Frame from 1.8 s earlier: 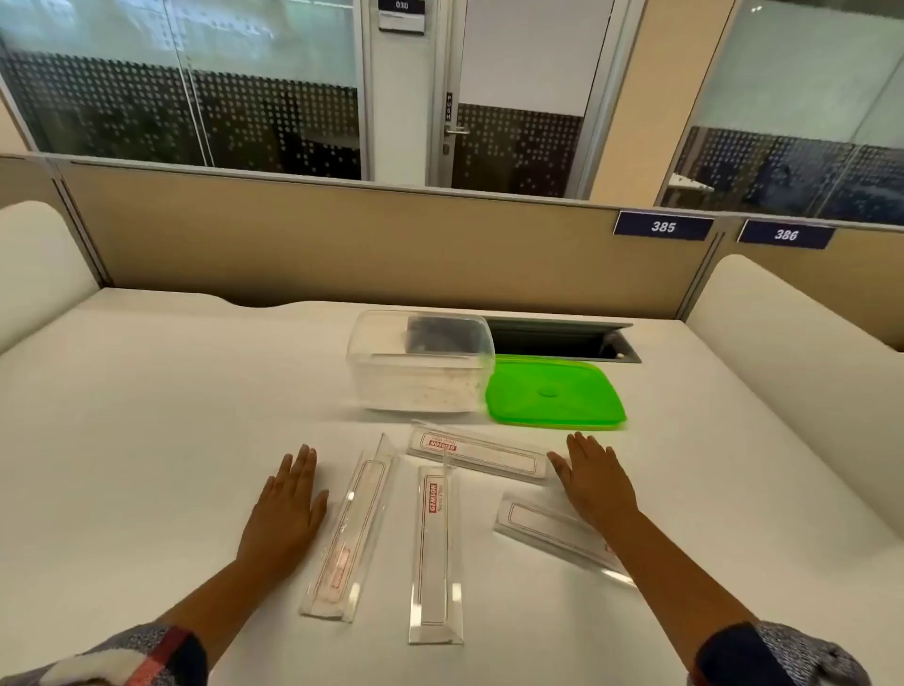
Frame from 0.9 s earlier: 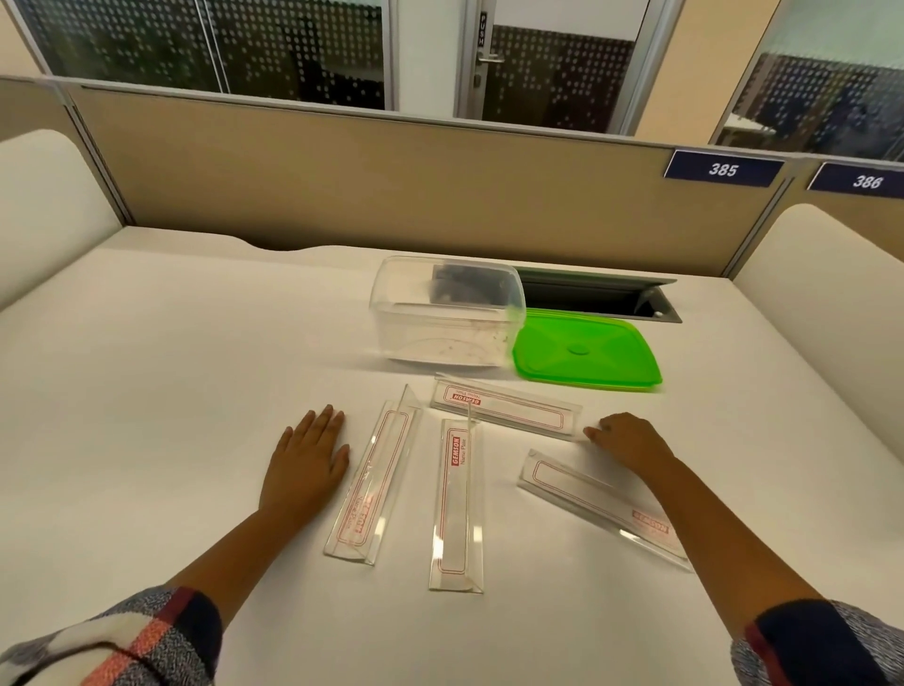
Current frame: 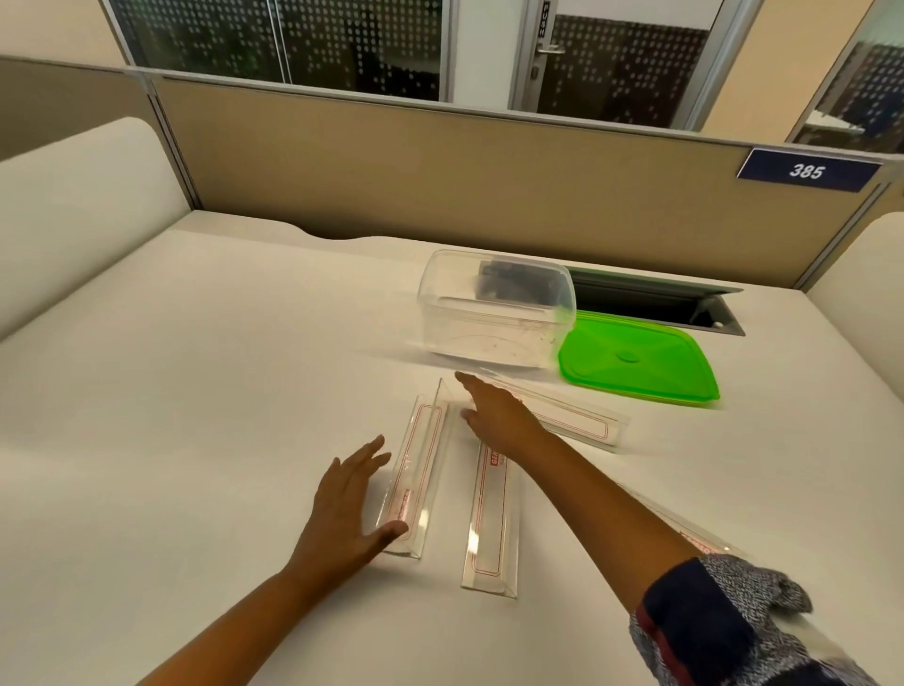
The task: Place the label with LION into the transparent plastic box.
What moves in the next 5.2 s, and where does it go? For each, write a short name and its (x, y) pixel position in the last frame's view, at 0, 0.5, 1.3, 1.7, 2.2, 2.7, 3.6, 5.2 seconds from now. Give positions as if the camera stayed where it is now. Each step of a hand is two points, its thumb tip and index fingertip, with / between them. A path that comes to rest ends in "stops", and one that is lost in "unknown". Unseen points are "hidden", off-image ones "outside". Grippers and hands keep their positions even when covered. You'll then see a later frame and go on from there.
clear name plate labeled LION: (415, 475) (415, 475) (414, 464) (423, 465) (430, 398) (461, 340) (500, 288) (493, 315)
left hand: (411, 523)/(393, 447) (409, 521)/(403, 469) (383, 496)/(402, 472) (401, 500)/(403, 454) (341, 429)/(373, 415) (382, 328)/(393, 351) (456, 264)/(450, 271) (462, 277)/(466, 288)
right hand: (461, 409)/(458, 372) (462, 402)/(443, 386) (426, 400)/(425, 371) (445, 397)/(453, 391) (501, 344)/(498, 355) (543, 318)/(546, 325) (566, 279)/(561, 278) (542, 302)/(542, 307)

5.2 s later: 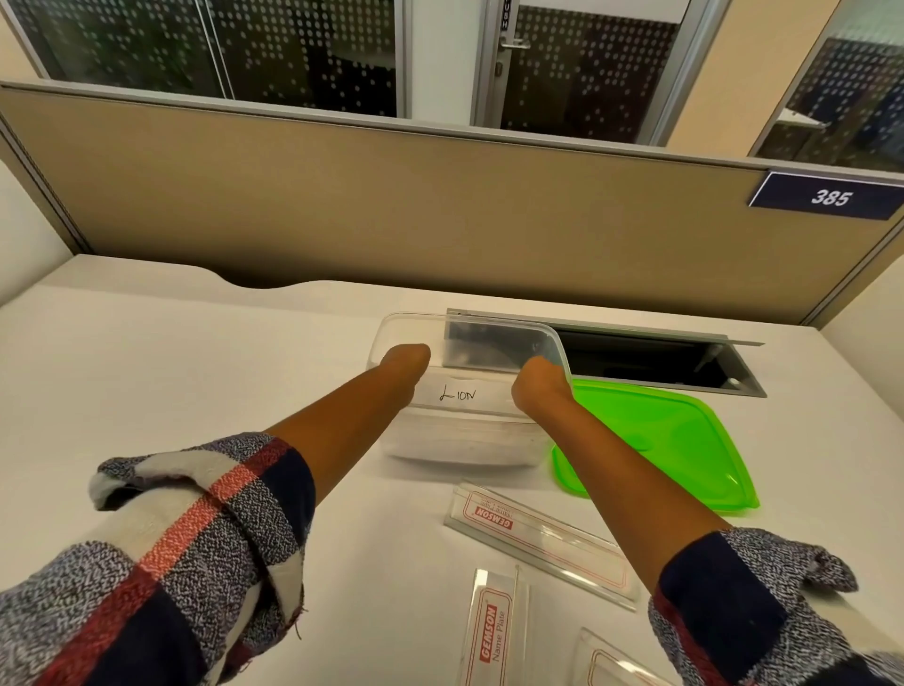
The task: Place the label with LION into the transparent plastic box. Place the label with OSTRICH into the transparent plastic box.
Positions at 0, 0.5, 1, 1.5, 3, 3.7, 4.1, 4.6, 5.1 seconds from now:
clear name plate labeled OSTRICH: (493, 636) (493, 636) (493, 636) (493, 636) (457, 606) (451, 606) (417, 584) (429, 530) (440, 499)
right hand: (528, 380)/(526, 381) (530, 379)/(531, 378) (529, 356)/(525, 365) (545, 536)/(537, 469) outside/(476, 680) outside outside/(551, 680) (576, 617)/(592, 599) (592, 550)/(604, 518)

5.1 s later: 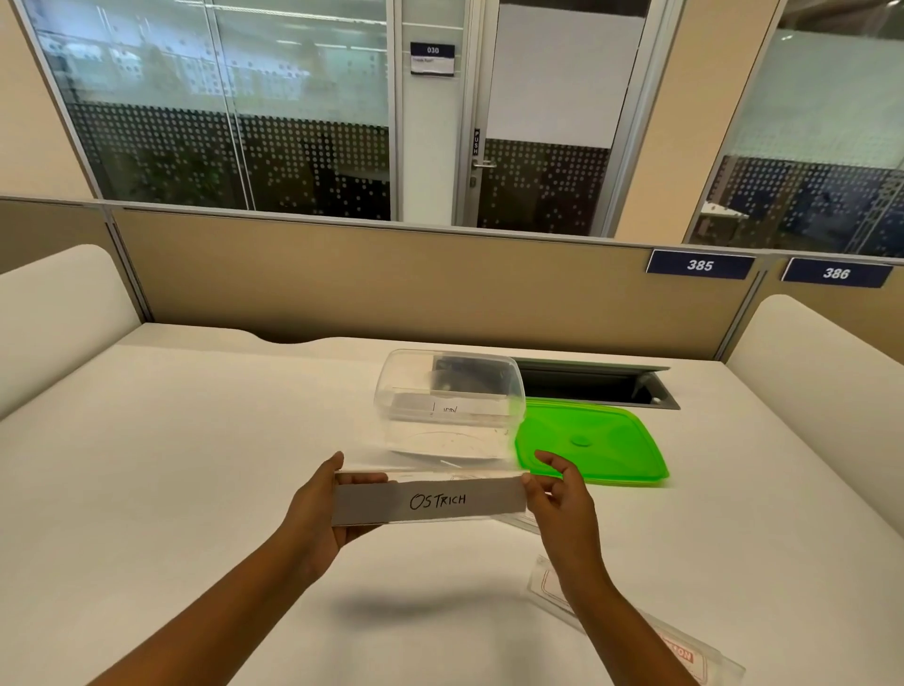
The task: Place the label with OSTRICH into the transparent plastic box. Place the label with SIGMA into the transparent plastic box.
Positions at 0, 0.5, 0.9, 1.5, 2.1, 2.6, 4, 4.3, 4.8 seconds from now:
clear name plate labeled OSTRICH: (431, 499) (440, 406) (452, 397) (452, 395) (454, 428) stops
left hand: (344, 451)/(382, 477) (366, 377)/(382, 395) (386, 356)/(386, 375) (377, 359)/(373, 377) (398, 406)/(372, 400) (397, 398)/(379, 396) (394, 566)/(399, 526) stops
right hand: (525, 471)/(532, 453) (517, 388)/(523, 386) (518, 381)/(520, 382) (518, 372)/(518, 382) (520, 404)/(521, 393) (502, 398)/(515, 409) (468, 637)/(462, 588) (461, 648)/(463, 595) (542, 611)/(533, 555)

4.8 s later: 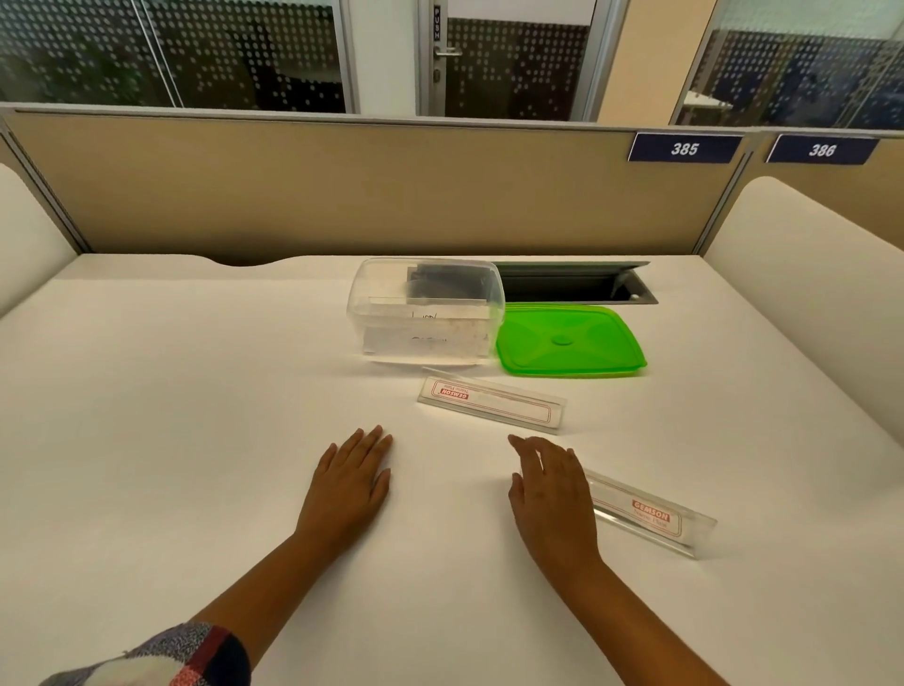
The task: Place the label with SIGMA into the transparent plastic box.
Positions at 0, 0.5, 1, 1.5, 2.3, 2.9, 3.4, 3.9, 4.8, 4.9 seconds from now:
clear name plate labeled SIGMA: (621, 505) (599, 493) (540, 479) (487, 446) (435, 408) (438, 351) (432, 270) (428, 306) (429, 335) (429, 338)
left hand: (384, 466)/(386, 431) (390, 461)/(394, 426) (453, 460)/(457, 441) (424, 429)/(418, 437) (348, 380)/(359, 393) (351, 349)/(362, 360) (351, 292)/(356, 290) (355, 302)/(360, 308) (366, 313)/(365, 335) (366, 315)/(365, 336)
right hand: (528, 490)/(518, 443) (527, 496)/(501, 437) (459, 452)/(443, 410) (499, 438)/(495, 405) (525, 414)/(517, 405) (531, 353)/(508, 358) (503, 277)/(505, 282) (492, 283)/(494, 293) (478, 303)/(495, 326) (477, 304)/(494, 328)

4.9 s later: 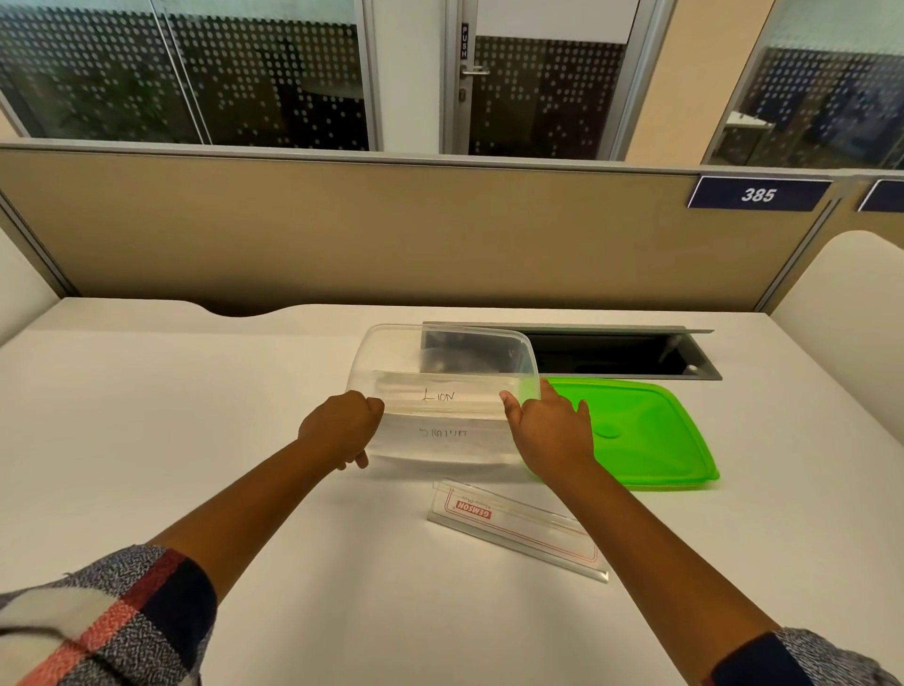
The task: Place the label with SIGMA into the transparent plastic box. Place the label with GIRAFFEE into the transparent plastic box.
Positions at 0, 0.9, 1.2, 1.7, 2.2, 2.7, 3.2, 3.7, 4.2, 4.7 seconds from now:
clear name plate labeled GIRAFEE: (517, 529) (517, 529) (517, 529) (517, 529) (517, 529) (517, 529) (517, 533) (496, 549) (498, 534) (484, 533)
left hand: (367, 405)/(365, 431) (371, 392)/(366, 381) (377, 421)/(352, 372) (383, 579)/(374, 509) (383, 573)/(380, 522) (403, 524)/(395, 483) (439, 506)/(428, 477) (395, 501)/(403, 479) (387, 513)/(366, 467) (372, 512)/(341, 467)
right hand: (506, 395)/(524, 418) (510, 400)/(522, 404) (500, 421)/(513, 392) (497, 622)/(493, 590) (588, 610)/(633, 559) (584, 582)/(625, 541) (598, 569)/(594, 545) (598, 554)/(587, 543) (612, 547)/(616, 521) (578, 558)/(590, 548)

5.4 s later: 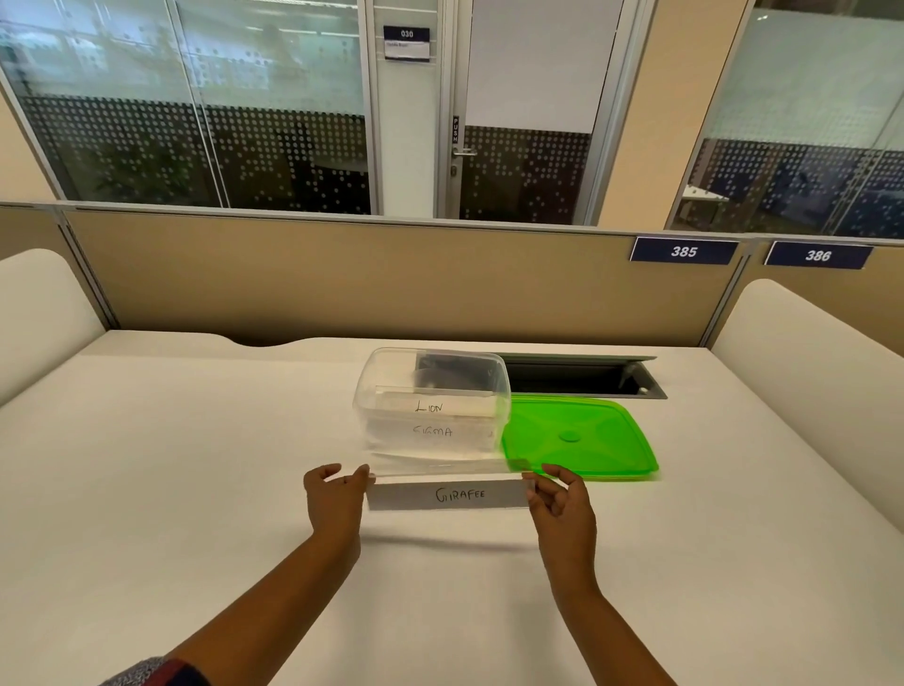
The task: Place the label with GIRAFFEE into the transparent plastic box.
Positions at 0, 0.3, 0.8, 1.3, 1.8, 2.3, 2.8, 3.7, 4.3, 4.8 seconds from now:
clear name plate labeled GIRAFEE: (449, 489) (445, 469) (439, 373) (440, 379) (435, 397) (436, 398) (436, 402) (436, 405) (438, 403) (434, 398)
left hand: (363, 468)/(341, 467) (354, 442)/(327, 436) (342, 348)/(335, 350) (379, 343)/(384, 368) (386, 366)/(385, 380) (389, 380)/(386, 381) (423, 408)/(420, 388) (394, 414)/(420, 377) (406, 413)/(411, 387) (401, 408)/(413, 380)
right hand: (528, 491)/(540, 473) (523, 473)/(525, 454) (521, 375)/(515, 360) (505, 365)/(497, 375) (485, 390)/(485, 392) (477, 394)/(481, 384) (453, 395)/(457, 397) (468, 420)/(446, 386) (466, 411)/(455, 386) (460, 400)/(458, 380)

